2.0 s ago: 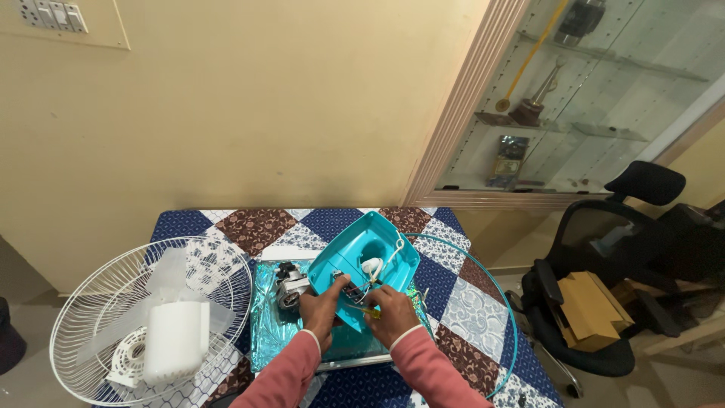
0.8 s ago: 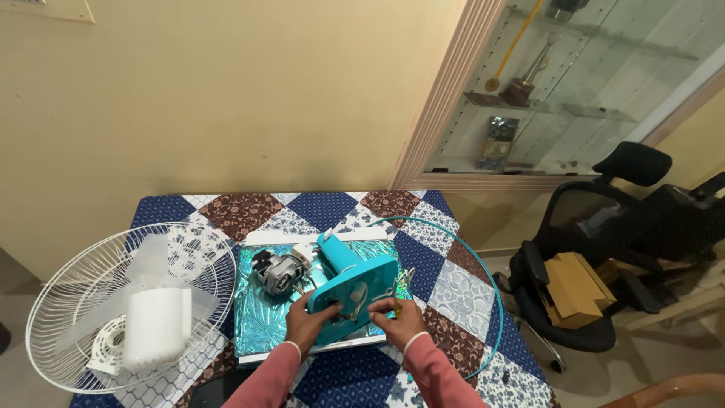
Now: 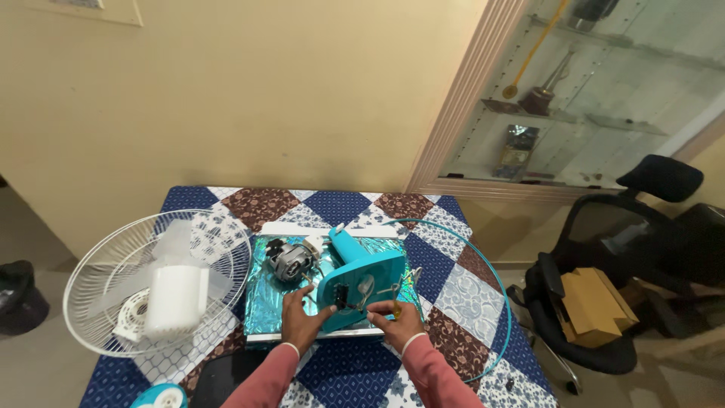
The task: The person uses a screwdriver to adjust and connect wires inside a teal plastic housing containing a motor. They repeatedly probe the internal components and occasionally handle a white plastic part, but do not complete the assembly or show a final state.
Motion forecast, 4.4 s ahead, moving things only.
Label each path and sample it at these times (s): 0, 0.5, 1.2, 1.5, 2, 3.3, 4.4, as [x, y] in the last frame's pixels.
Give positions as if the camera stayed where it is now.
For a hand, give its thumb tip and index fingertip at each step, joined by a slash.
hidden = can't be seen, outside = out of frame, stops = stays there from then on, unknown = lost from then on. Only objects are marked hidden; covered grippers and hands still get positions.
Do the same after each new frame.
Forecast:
yellow-handled screwdriver: [395, 308] [373, 314] [285, 331] [234, 354] [239, 381] [267, 401] [272, 404]
white round plastic cap: [169, 399] [169, 399] [169, 399] [169, 399] [169, 399] [181, 392] [183, 391]
left hand: [334, 309]/[311, 285] [332, 328]/[334, 315] [228, 356]/[233, 350] [161, 377]/[165, 370] outside/[156, 407] outside outside/[175, 407]
right hand: [370, 316]/[369, 310] [346, 322]/[342, 317] [252, 346]/[256, 346] [194, 365]/[196, 364] [209, 390]/[210, 389] outside outside

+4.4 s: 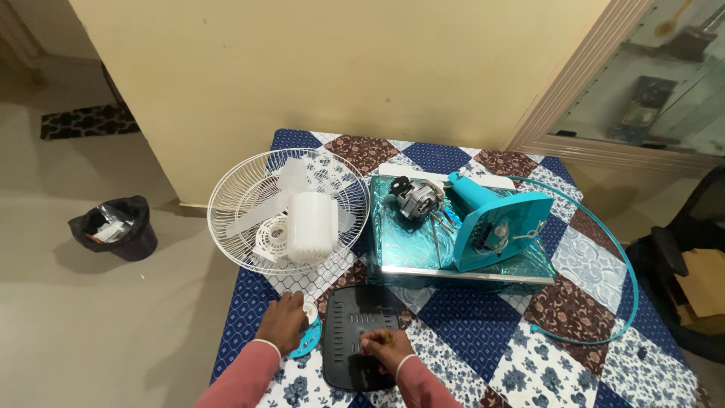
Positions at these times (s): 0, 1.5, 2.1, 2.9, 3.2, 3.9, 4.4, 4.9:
white round plastic cap: [309, 312] [303, 298] stops
left hand: [292, 328]/[301, 326] [292, 332]/[294, 323] [290, 333]/[295, 329] [300, 328]/[302, 324] [304, 329]/[306, 333] [298, 332]/[313, 324] [280, 319]/[294, 309] [278, 318]/[291, 309]

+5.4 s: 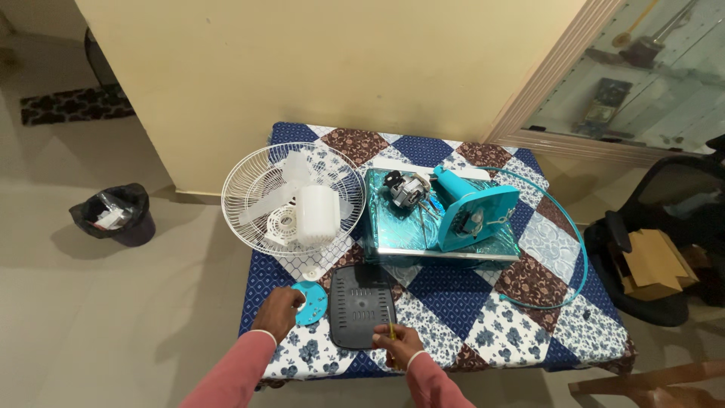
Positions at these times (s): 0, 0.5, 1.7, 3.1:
yellow-handled screwdriver: [392, 332] [409, 332] [470, 277] [471, 262]
left hand: [292, 307]/[302, 299] [301, 309]/[311, 302] [469, 297]/[465, 285] [477, 263]/[473, 241]
right hand: [376, 337]/[376, 330] [397, 341]/[393, 330] [470, 286]/[466, 274] [468, 268]/[465, 259]

